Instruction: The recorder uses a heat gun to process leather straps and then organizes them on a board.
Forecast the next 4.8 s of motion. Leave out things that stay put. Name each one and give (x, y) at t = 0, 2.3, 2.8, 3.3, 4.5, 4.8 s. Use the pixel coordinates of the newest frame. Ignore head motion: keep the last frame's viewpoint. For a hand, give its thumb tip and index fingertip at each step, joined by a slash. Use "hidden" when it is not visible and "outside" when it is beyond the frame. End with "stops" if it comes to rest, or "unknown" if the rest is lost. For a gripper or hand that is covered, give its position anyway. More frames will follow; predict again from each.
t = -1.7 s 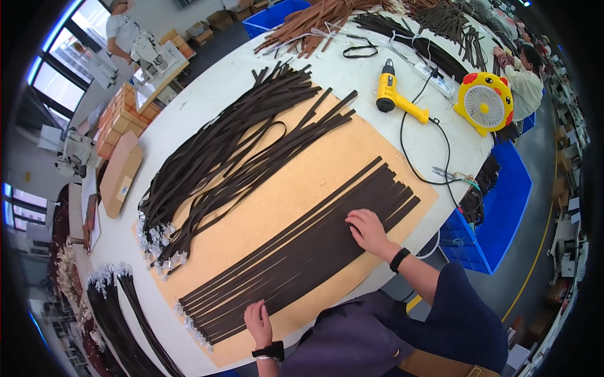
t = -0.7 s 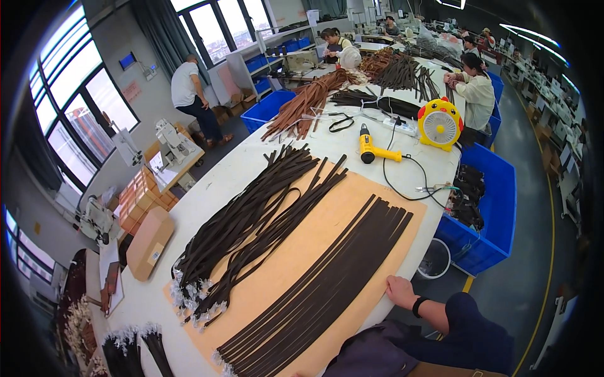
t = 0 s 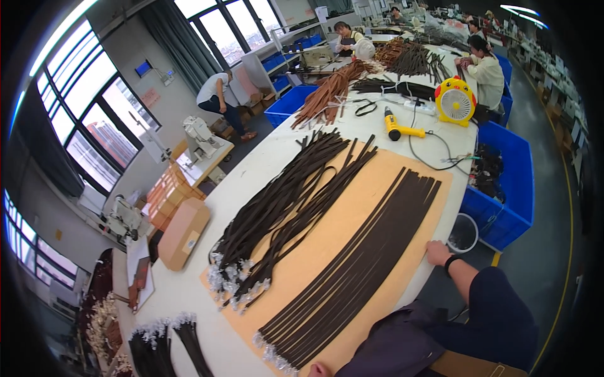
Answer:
right hand: (431, 255)/(430, 250) (433, 257)/(432, 251) (434, 257)/(432, 252) (433, 258)/(432, 252) (394, 228)/(393, 226) (315, 241)/(311, 241)

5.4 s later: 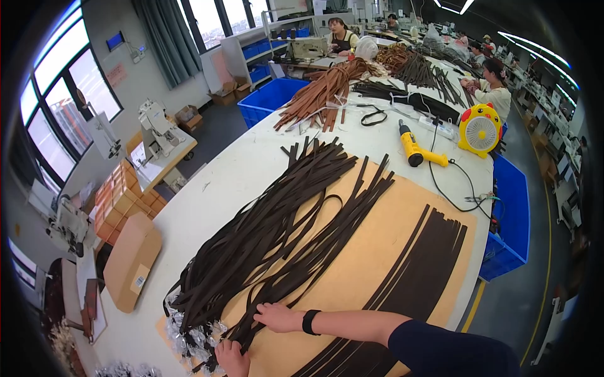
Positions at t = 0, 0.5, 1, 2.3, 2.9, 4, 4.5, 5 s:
dark brown leather strap: (307, 262) (306, 256) (284, 282) (322, 327) (329, 329) (338, 332) stops
dark brown leather strap: hidden hidden hidden hidden hidden (277, 262) (336, 311) (342, 323)
left hand: (246, 351)/(239, 348) (229, 358)/(224, 358) outside outside outside (182, 359)/(183, 359) outside outside
right hand: (268, 323)/(261, 319) (259, 335)/(256, 328) (253, 312)/(262, 313) (366, 287)/(362, 283) (369, 287)/(366, 285) (270, 278)/(274, 274) (383, 243)/(388, 238) (371, 282)/(370, 279)

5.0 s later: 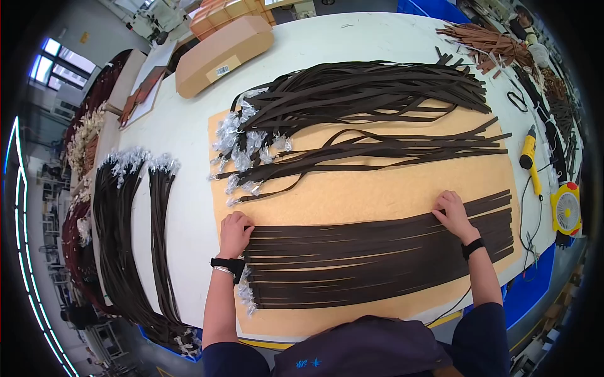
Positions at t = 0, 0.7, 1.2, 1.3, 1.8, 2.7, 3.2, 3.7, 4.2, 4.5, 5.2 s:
dark brown leather strap: (377, 222) (392, 223) (392, 223) (392, 223) (392, 223) hidden hidden hidden hidden hidden hidden
dark brown leather strap: hidden (365, 157) (358, 103) (377, 102) (382, 203) (378, 219) stops
dark brown leather strap: hidden hidden hidden hidden hidden (370, 143) (390, 137) (370, 190) (376, 194) (390, 199) (379, 206)
left hand: (249, 226)/(251, 219) (249, 218)/(254, 209) (130, 182)/(131, 174) (154, 190)/(156, 179) (251, 222)/(255, 208) (270, 181)/(266, 175) (274, 189)/(282, 183) (239, 213)/(248, 201) (251, 218)/(253, 217) (244, 219)/(245, 219) (252, 223)/(253, 208)
right hand: (436, 208)/(438, 205) (314, 194)/(300, 177) (377, 91)/(377, 98) (425, 89)/(426, 93) (479, 191)/(474, 177) (393, 189)/(391, 182) (326, 152)/(317, 148) (494, 160)/(488, 146) (467, 192)/(462, 191) (481, 189)/(474, 185) (428, 200)/(428, 180)

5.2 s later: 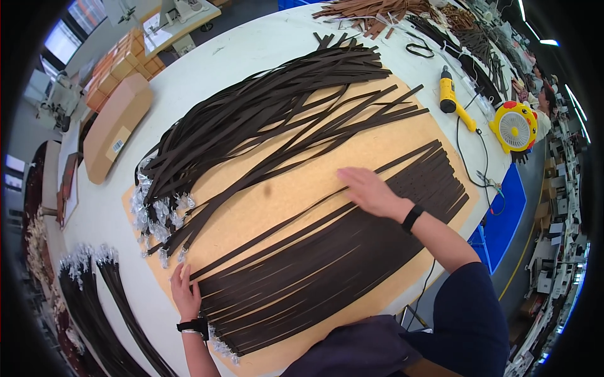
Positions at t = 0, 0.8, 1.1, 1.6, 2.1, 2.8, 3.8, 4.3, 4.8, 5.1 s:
dark brown leather strap: hidden (307, 149) (311, 148) (295, 179) (306, 204) (285, 223) (285, 223) (285, 223) hidden hidden
dark brown leather strap: hidden hidden hidden hidden hidden (254, 175) (231, 194) (290, 210) (275, 218) (275, 218)
left hand: (195, 282)/(189, 269) (195, 247)/(190, 243) (196, 257)/(200, 262) (165, 267)/(164, 271) (204, 276)/(192, 258) (182, 249)/(174, 242) (167, 270)/(169, 260) (192, 270)/(183, 257) (186, 243)/(180, 236) (171, 242)/(172, 241)
right hand: (349, 194)/(340, 175) (254, 227)/(254, 224) (213, 222)/(205, 228) (397, 100)/(389, 100) (383, 157)/(385, 149) (237, 214)/(238, 210) (370, 65)/(362, 68) (437, 128)/(444, 128) (262, 212)/(261, 209) (217, 230)/(217, 228)

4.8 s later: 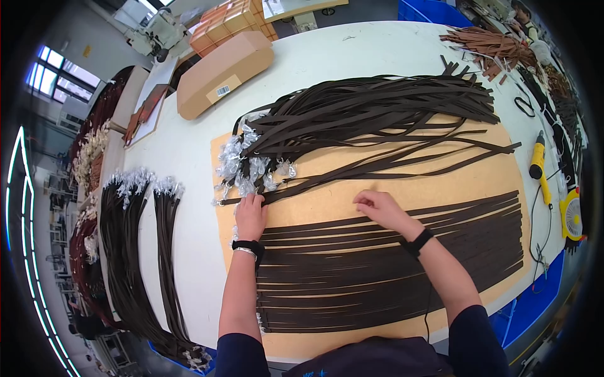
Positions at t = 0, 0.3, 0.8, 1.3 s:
dark brown leather strap: (368, 164) (369, 166) (393, 164) (429, 146)
left hand: (266, 208)/(262, 199) (252, 202)/(253, 201) (270, 212)/(279, 214) (244, 215)/(252, 228)
right hand: (359, 208)/(358, 204) (310, 208)/(308, 205) (365, 147)/(362, 145) (390, 155)/(391, 144)

